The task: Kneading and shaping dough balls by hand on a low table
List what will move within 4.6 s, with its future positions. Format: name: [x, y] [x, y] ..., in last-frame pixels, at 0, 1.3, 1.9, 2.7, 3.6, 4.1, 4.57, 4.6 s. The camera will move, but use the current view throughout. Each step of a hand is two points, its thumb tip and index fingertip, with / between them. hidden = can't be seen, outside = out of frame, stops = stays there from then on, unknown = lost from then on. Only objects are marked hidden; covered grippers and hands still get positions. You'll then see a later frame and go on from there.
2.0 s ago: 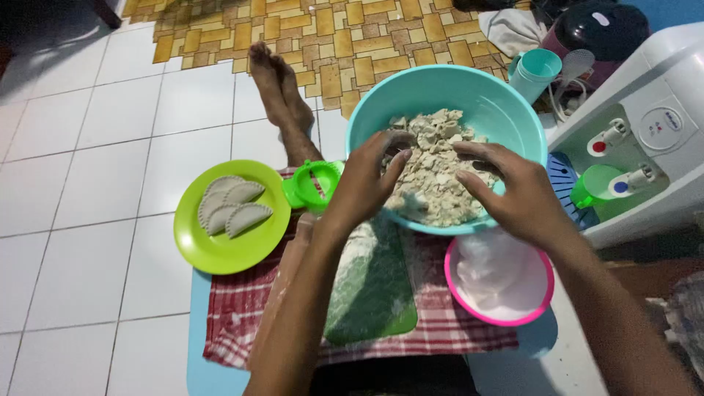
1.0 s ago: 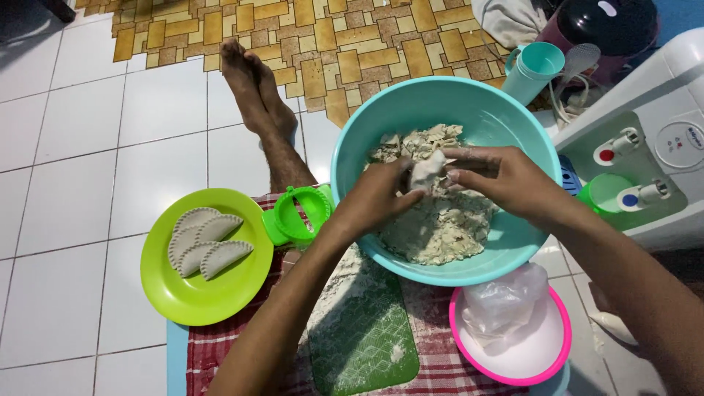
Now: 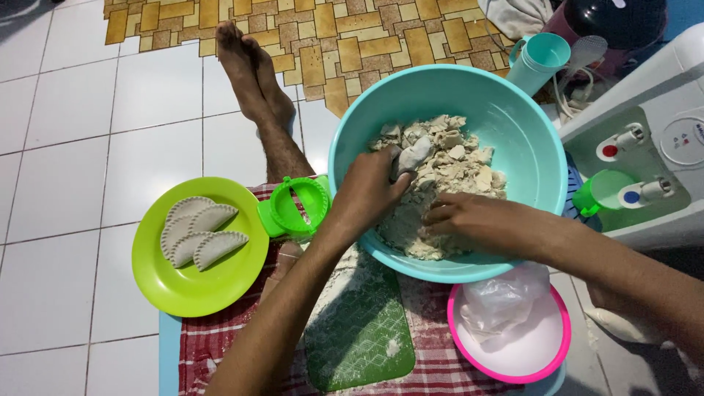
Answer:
lump of pale dough: [414, 155] [416, 163] [414, 158] [417, 159] [431, 169] [409, 165] [416, 239] [412, 250]
left hand: [406, 180]/[399, 170] [406, 189]/[402, 174] [407, 183]/[399, 174] [407, 186]/[405, 167] [418, 189]/[419, 173] [419, 176]/[403, 194] [428, 265]/[416, 197] [421, 279]/[404, 203]
right hand: [448, 238]/[433, 235] [452, 235]/[438, 218] [465, 233]/[450, 222] [471, 217]/[458, 198] [452, 177]/[461, 157] [429, 208]/[421, 170] [430, 242]/[424, 205] [426, 254]/[420, 216]

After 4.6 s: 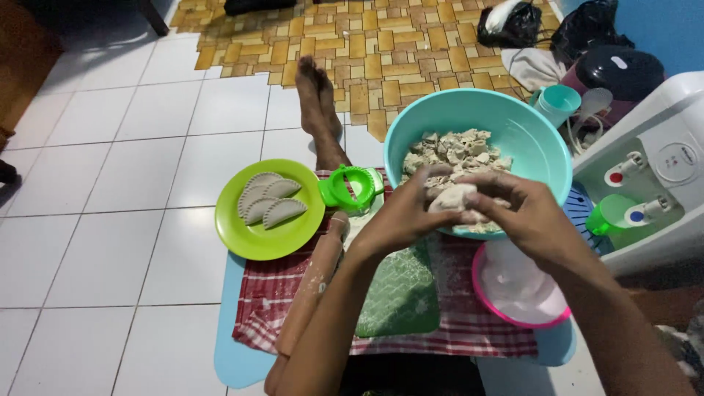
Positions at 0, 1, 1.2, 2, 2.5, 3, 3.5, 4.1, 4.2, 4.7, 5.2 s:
lump of pale dough: [453, 201] [377, 302] [376, 310] [365, 301] [363, 297] [364, 292] [368, 291] [362, 303] stops
left hand: [461, 217]/[448, 170] [373, 319]/[369, 307] [371, 327]/[368, 314] [357, 317]/[361, 289] [362, 313]/[350, 298] [372, 318]/[354, 303] [365, 319]/[350, 297] [359, 307]/[359, 303] [359, 306]/[357, 299] [367, 309]/[362, 312] [363, 310]/[360, 312]
right hand: [466, 200]/[461, 177] [391, 309]/[389, 282] [387, 315]/[383, 294] [383, 310]/[376, 289] [380, 300]/[383, 290] [384, 304]/[378, 286] [381, 305]/[382, 282] [382, 303]/[379, 272] [369, 317]/[371, 283] [378, 312]/[381, 293] [374, 310]/[379, 282]

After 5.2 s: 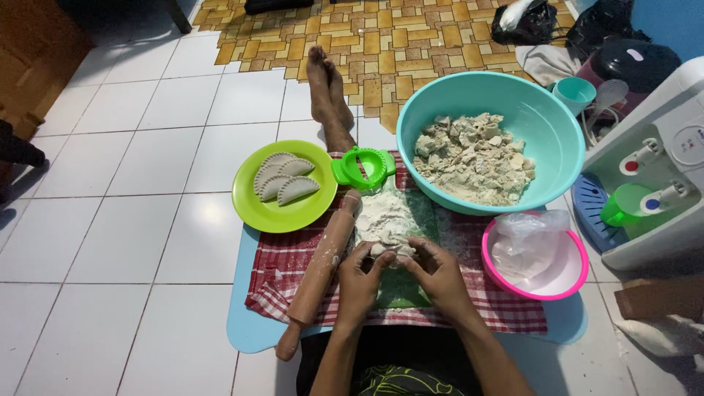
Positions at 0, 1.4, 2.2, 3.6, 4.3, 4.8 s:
lump of pale dough: [393, 249] [383, 242] [370, 253] [403, 249] [396, 249] [397, 249]
left hand: [396, 252]/[392, 257] [386, 256]/[371, 242] [380, 251]/[366, 240] [409, 256]/[404, 239] [393, 259]/[392, 245] [400, 256]/[400, 253]
right hand: [403, 262]/[406, 241] [401, 244]/[398, 233] [383, 260]/[380, 241] [413, 238]/[410, 257] [402, 260]/[397, 237] [404, 258]/[398, 238]

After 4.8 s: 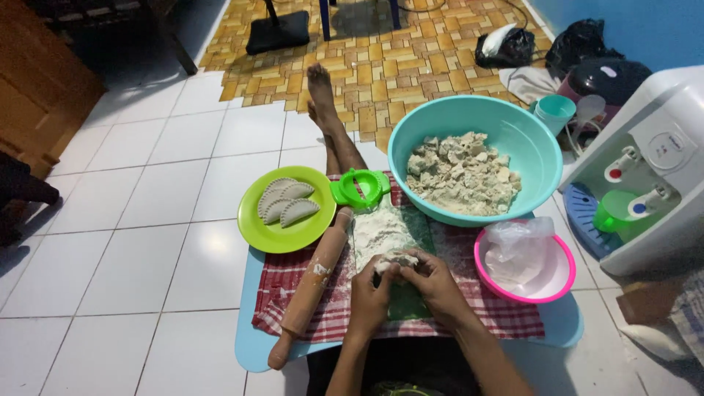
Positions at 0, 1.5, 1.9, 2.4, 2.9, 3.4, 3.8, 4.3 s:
left hand: [397, 267]/[397, 265] [404, 283]/[393, 248] [401, 287]/[396, 245] [398, 286]/[392, 245] [387, 272]/[388, 258] [386, 275]/[390, 258] [402, 290]/[396, 245] [396, 275]/[394, 257]
right hand: [402, 271]/[395, 253] [406, 266]/[401, 245] [405, 269]/[401, 253] [402, 271]/[403, 248] [399, 277]/[399, 260] [405, 274]/[401, 255] [405, 270]/[411, 259] [404, 273]/[404, 249]

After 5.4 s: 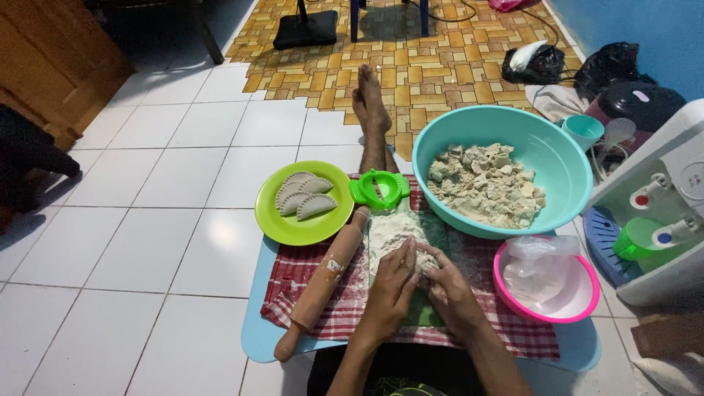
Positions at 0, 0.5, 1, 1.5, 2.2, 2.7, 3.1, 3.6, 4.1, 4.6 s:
left hand: [417, 277]/[420, 246] [430, 288]/[419, 243] [420, 276]/[406, 236] [425, 287]/[414, 243] [432, 300]/[424, 243] [436, 288]/[427, 245] [437, 287]/[416, 242] [431, 289]/[420, 244] [422, 282]/[415, 256] [420, 287]/[417, 257]
right hand: [429, 272]/[416, 246] [428, 272]/[420, 256] [437, 263]/[419, 250] [425, 276]/[416, 248] [425, 282]/[423, 252] [433, 269]/[432, 260] [434, 271]/[436, 245] [432, 274]/[426, 249] [440, 278]/[428, 239] [454, 268]/[440, 233]

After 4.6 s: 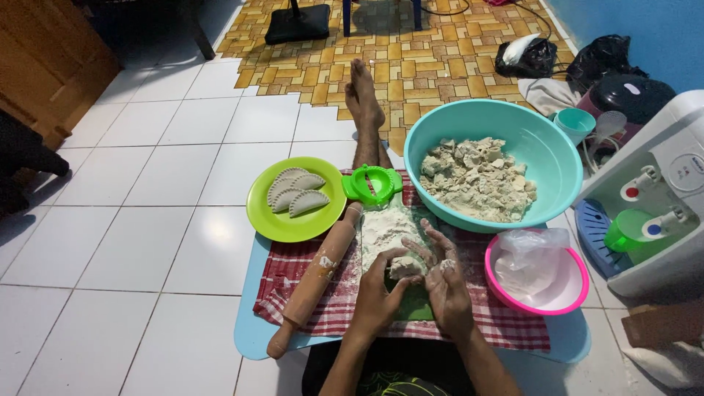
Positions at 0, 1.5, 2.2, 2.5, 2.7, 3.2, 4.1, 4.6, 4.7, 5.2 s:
left hand: [408, 284]/[404, 254] [399, 269]/[394, 246] [396, 273]/[394, 259] [407, 274]/[394, 240] [417, 287]/[402, 244] [389, 268]/[392, 248] [413, 283]/[396, 242] [406, 276]/[391, 257] [403, 277]/[391, 257] [395, 273]/[405, 252]
right hand: [440, 264]/[427, 230] [412, 279]/[405, 251] [412, 291]/[400, 255] [417, 275]/[409, 247] [422, 267]/[413, 250] [418, 278]/[403, 248] [414, 273]/[411, 247] [412, 275]/[403, 260] [412, 280]/[403, 259] [418, 277]/[410, 261]

